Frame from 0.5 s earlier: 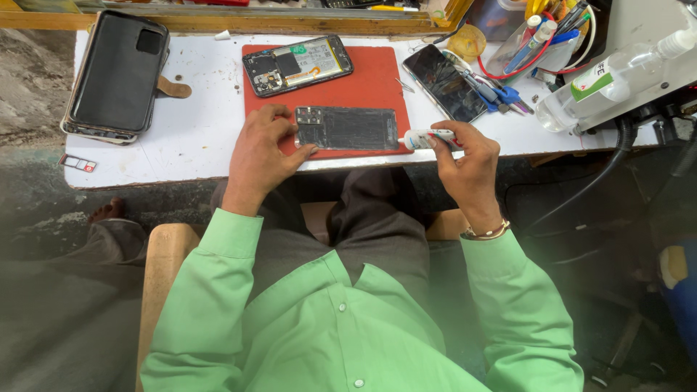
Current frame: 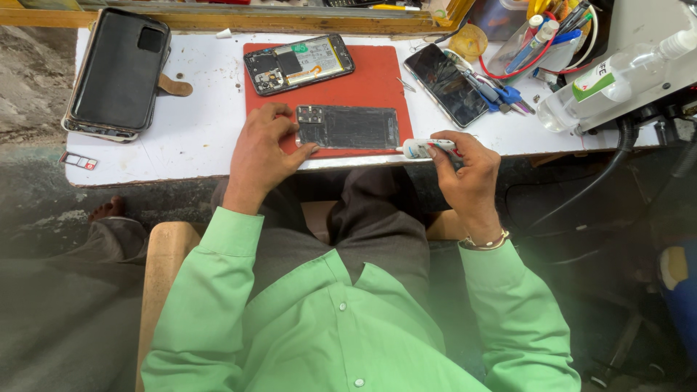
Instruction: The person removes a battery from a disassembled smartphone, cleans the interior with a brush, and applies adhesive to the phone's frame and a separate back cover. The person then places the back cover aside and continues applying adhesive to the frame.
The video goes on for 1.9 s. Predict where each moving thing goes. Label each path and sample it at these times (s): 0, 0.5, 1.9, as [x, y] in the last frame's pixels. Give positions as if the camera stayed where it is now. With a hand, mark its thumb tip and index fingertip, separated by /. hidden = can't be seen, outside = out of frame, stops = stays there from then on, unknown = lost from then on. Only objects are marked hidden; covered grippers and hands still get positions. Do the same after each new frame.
white adhesive tube: [426, 147] [425, 142] [322, 122]
left hand: [313, 149]/[294, 131] [313, 150]/[294, 132] [293, 136]/[286, 119]
right hand: [431, 147]/[436, 135] [430, 143]/[435, 129] [330, 121]/[331, 106]

